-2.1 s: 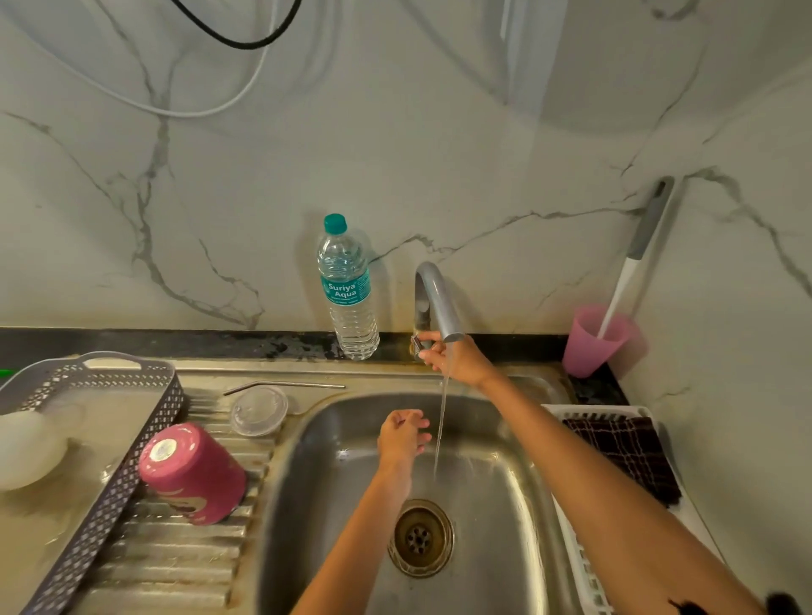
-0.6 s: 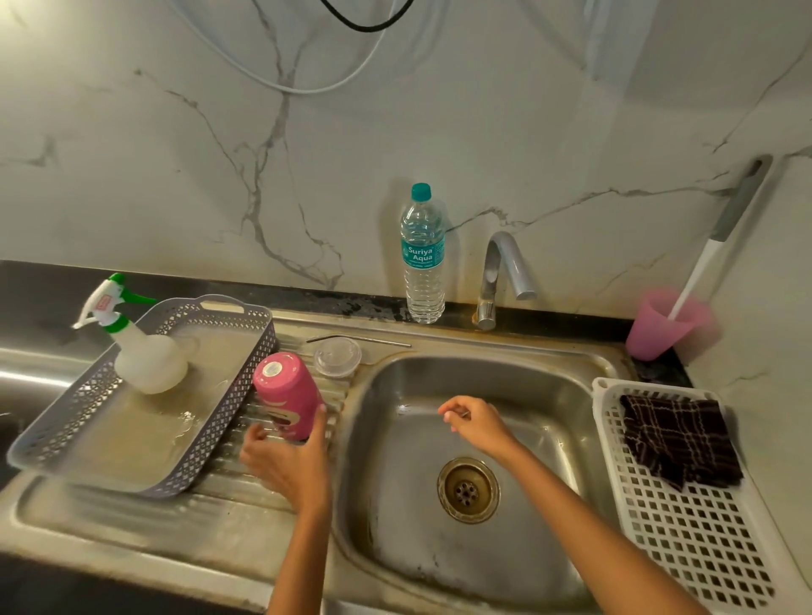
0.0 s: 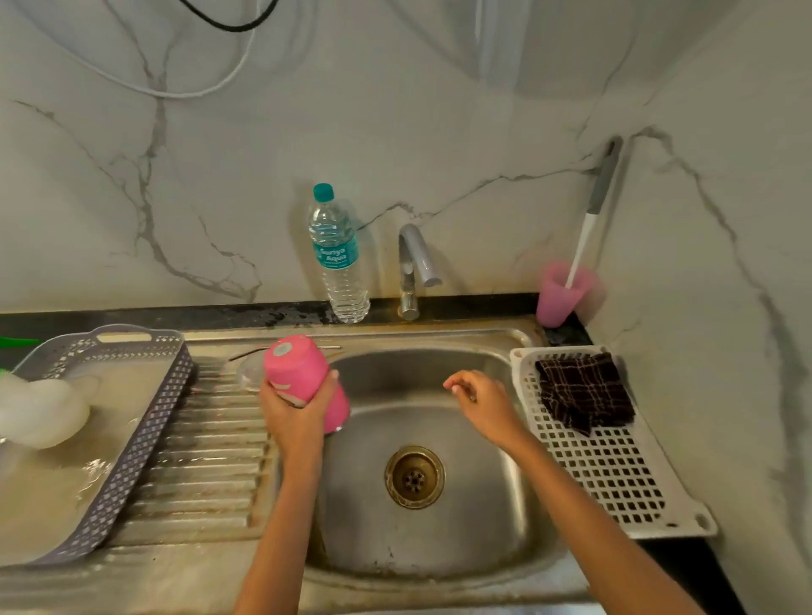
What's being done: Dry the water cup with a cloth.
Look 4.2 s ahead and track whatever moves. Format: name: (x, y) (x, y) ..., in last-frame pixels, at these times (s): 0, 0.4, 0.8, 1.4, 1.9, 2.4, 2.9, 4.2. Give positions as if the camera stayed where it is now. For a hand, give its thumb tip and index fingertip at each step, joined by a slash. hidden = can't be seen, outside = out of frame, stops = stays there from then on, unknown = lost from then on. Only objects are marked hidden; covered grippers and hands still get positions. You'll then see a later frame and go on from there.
pink cartoon cup: (306, 382) (423, 393) (438, 395) (425, 408) (417, 408) (431, 404) (422, 404) (396, 398)
dark plaid cloth: (584, 391) (586, 385) (585, 382) (438, 393) (437, 387) (445, 346) (429, 366) (418, 398)
left hand: (340, 377)/(281, 360) (443, 381)/(412, 367) (441, 374)/(428, 372) (414, 388)/(448, 390) (409, 382)/(437, 386) (420, 379)/(441, 385) (410, 375)/(431, 381) (391, 381)/(418, 385)
right hand: (455, 387)/(444, 386) (536, 388)/(567, 370) (566, 387)/(566, 372) (421, 418)/(422, 373) (433, 396)/(428, 363) (441, 348)/(436, 330) (424, 368)/(417, 341) (416, 413)/(408, 375)

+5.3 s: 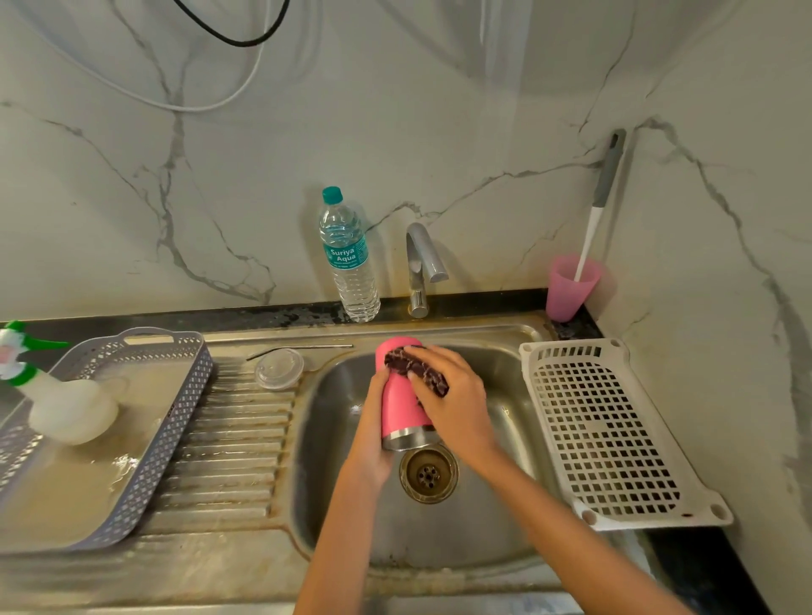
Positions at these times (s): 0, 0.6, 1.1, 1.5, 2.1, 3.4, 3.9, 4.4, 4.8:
pink cartoon cup: (405, 394) (389, 393) (398, 392) (387, 386) (384, 380) (416, 388) (412, 401) (410, 388) (405, 394)
dark plaid cloth: (417, 370) (409, 396) (424, 354) (408, 371) (427, 374) (426, 330) (439, 342) (432, 347) (421, 355)
left hand: (392, 374)/(415, 377) (375, 370)/(400, 376) (383, 373)/(409, 376) (369, 366)/(399, 367) (362, 367)/(385, 368) (408, 373)/(422, 373) (435, 402)/(409, 366) (433, 418)/(406, 348) (435, 424)/(406, 351)
right hand: (411, 375)/(408, 344) (405, 408)/(397, 373) (416, 355)/(416, 333) (404, 376)/(397, 348) (423, 376)/(416, 357) (420, 332)/(419, 307) (433, 340)/(427, 319) (424, 336)/(419, 327) (417, 356)/(410, 336)

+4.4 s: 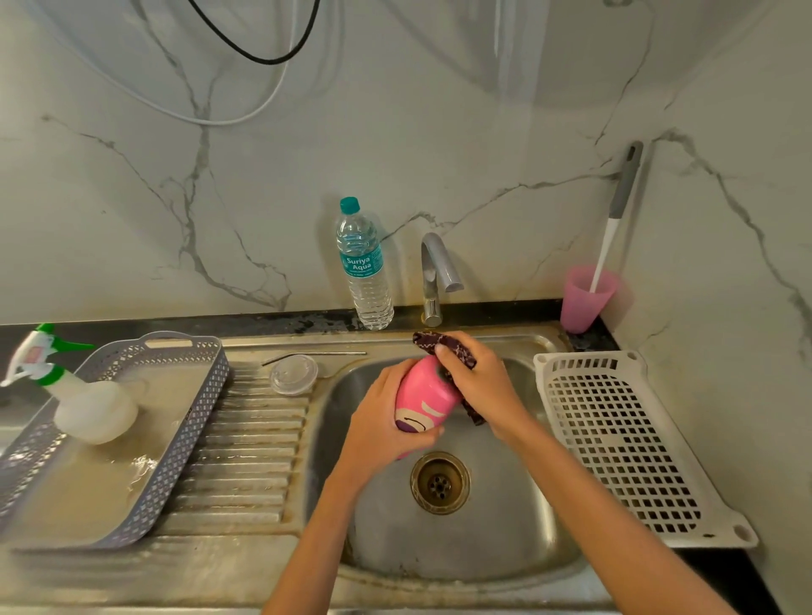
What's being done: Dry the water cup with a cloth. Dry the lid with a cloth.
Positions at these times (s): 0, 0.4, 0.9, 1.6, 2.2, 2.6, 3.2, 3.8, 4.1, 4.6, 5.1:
pink cartoon cup: (424, 397) (418, 402) (360, 391) (254, 414) (239, 422) stops
clear round lid: (294, 374) (294, 374) (294, 374) (294, 374) (294, 374) (294, 374) (342, 380) (392, 402) (389, 405) (374, 399) (383, 406)
dark plaid cloth: (447, 356) (436, 364) (402, 397) (392, 450) (383, 418) (392, 413) (397, 398) (421, 386) (396, 389) (409, 406) (398, 403)
left hand: (447, 428)/(421, 357) (449, 433)/(421, 360) (388, 407)/(346, 357) (282, 420)/(218, 394) (270, 416)/(203, 391) (319, 356)/(269, 339) (341, 353)/(344, 363) (374, 373)/(396, 385) (372, 367)/(399, 385) (350, 374)/(376, 382) (358, 379)/(393, 391)
right hand: (439, 346)/(434, 336) (432, 365)/(425, 345) (386, 354)/(377, 349) (389, 419)/(391, 417) (386, 391)/(389, 387) (394, 387)/(395, 384) (401, 371)/(398, 368) (415, 383)/(413, 365) (397, 410)/(388, 373) (410, 415)/(401, 383) (399, 420)/(387, 391)

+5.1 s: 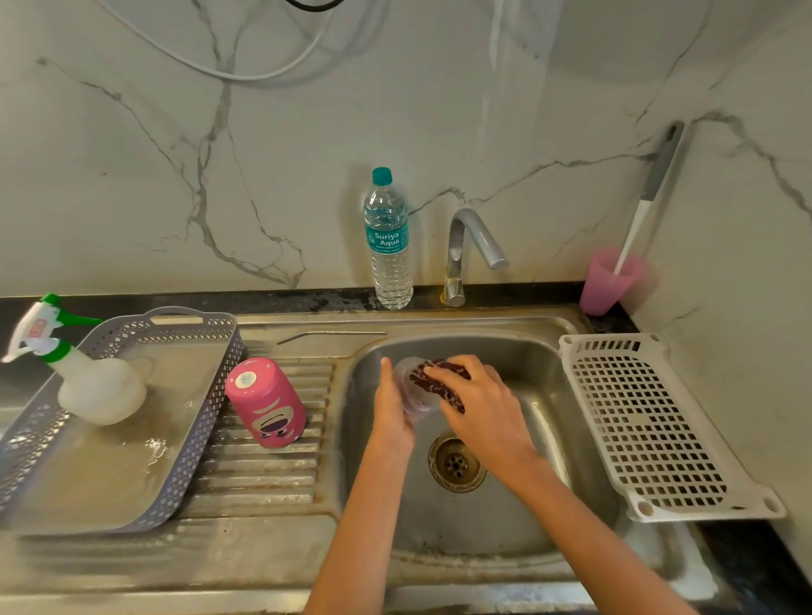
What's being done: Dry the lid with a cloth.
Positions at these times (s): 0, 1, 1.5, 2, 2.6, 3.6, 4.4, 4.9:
clear round lid: (416, 385) (398, 380) (398, 373) (417, 391) (412, 395) (411, 372) (418, 388) (409, 396)
dark plaid cloth: (439, 382) (441, 399) (443, 393) (468, 394) (444, 389) (434, 388) (450, 411) (428, 371)
left hand: (389, 358)/(423, 371) (371, 365)/(406, 362) (372, 366)/(396, 358) (399, 365)/(414, 373) (403, 362)/(419, 372) (412, 342)/(433, 345) (422, 358)/(438, 352) (410, 366)/(418, 356)
right hand: (440, 399)/(427, 370) (432, 392)/(424, 368) (448, 399)/(424, 378) (450, 372)/(447, 361) (432, 384)/(440, 366) (432, 364)/(432, 362) (426, 404)/(416, 386) (437, 380)/(412, 356)

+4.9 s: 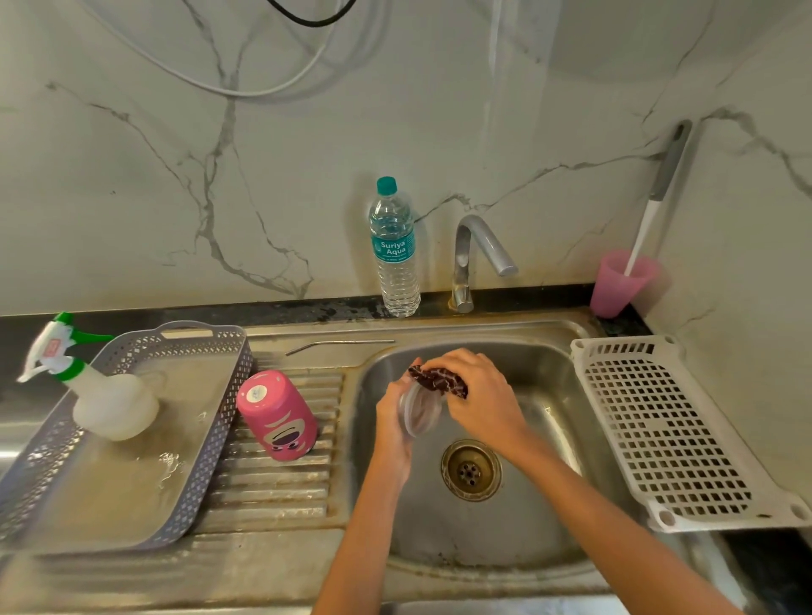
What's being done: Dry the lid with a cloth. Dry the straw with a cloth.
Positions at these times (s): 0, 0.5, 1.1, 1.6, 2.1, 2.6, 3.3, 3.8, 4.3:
clear round lid: (420, 407) (404, 408) (333, 336) (323, 351) (311, 365) stops
bent metal straw: (340, 342) (340, 342) (340, 342) (340, 342) (346, 328) (349, 296) (431, 361) (435, 376) (441, 376)
dark plaid cloth: (439, 380) (453, 407) (443, 403) (443, 403) (437, 401) (447, 395) (445, 355) (456, 355) (453, 359)
left hand: (421, 376)/(428, 365) (385, 381)/(411, 371) (349, 324)/(338, 323) (336, 351)/(317, 353) (329, 339)/(329, 337) (326, 325)/(334, 314) (409, 372)/(416, 377) (406, 394)/(422, 407) (427, 402)/(447, 411)
right hand: (448, 390)/(422, 366) (444, 396)/(437, 386) (441, 391)/(441, 384) (441, 390)/(442, 378) (434, 387)/(435, 376) (445, 378)/(446, 365) (449, 367)/(443, 335) (460, 365)/(457, 334) (457, 369)/(450, 336)

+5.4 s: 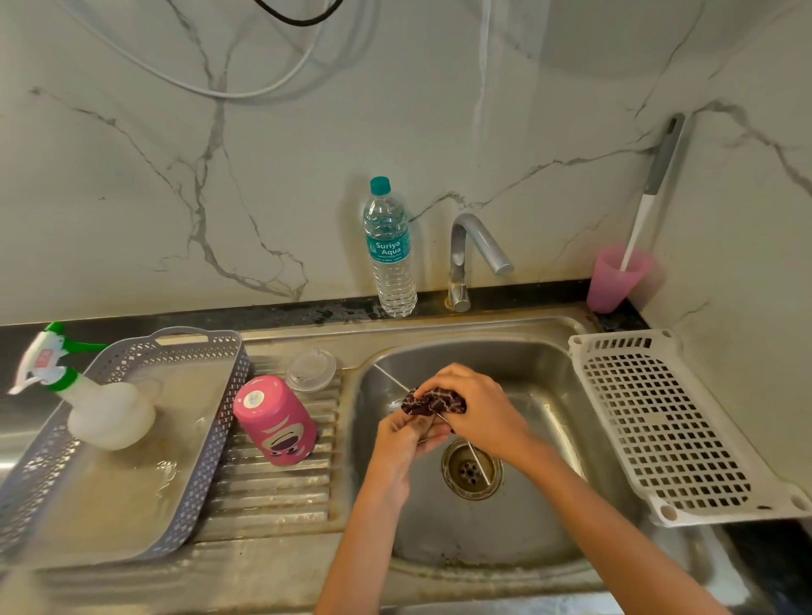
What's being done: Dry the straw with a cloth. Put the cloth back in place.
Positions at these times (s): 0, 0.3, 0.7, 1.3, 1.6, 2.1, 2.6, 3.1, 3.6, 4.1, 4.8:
bent metal straw: (434, 413) (409, 396) (404, 390) (377, 380) (402, 404) (408, 424) (426, 401) (347, 316) (337, 344) (332, 348) (332, 348)
dark plaid cloth: (434, 403) (452, 413) (445, 397) (431, 441) (436, 392) (421, 406) (460, 369) (473, 404) (475, 407) (466, 420) (508, 415)
left hand: (432, 417)/(445, 412) (409, 396)/(416, 397) (404, 385)/(408, 392) (383, 381)/(381, 391) (403, 396)/(402, 402) (413, 413)/(417, 428) (403, 409)/(410, 410) (332, 315)/(337, 312) (317, 335)/(318, 329) (439, 384)/(457, 405) (485, 430)/(487, 416)
right hand: (445, 412)/(413, 394) (443, 416)/(431, 396) (447, 409)/(426, 381) (445, 440)/(415, 423) (443, 398)/(422, 372) (434, 413)/(414, 387) (470, 380)/(461, 355) (480, 411)/(466, 390) (475, 414)/(464, 393) (450, 403)/(452, 383) (518, 345)/(509, 340)

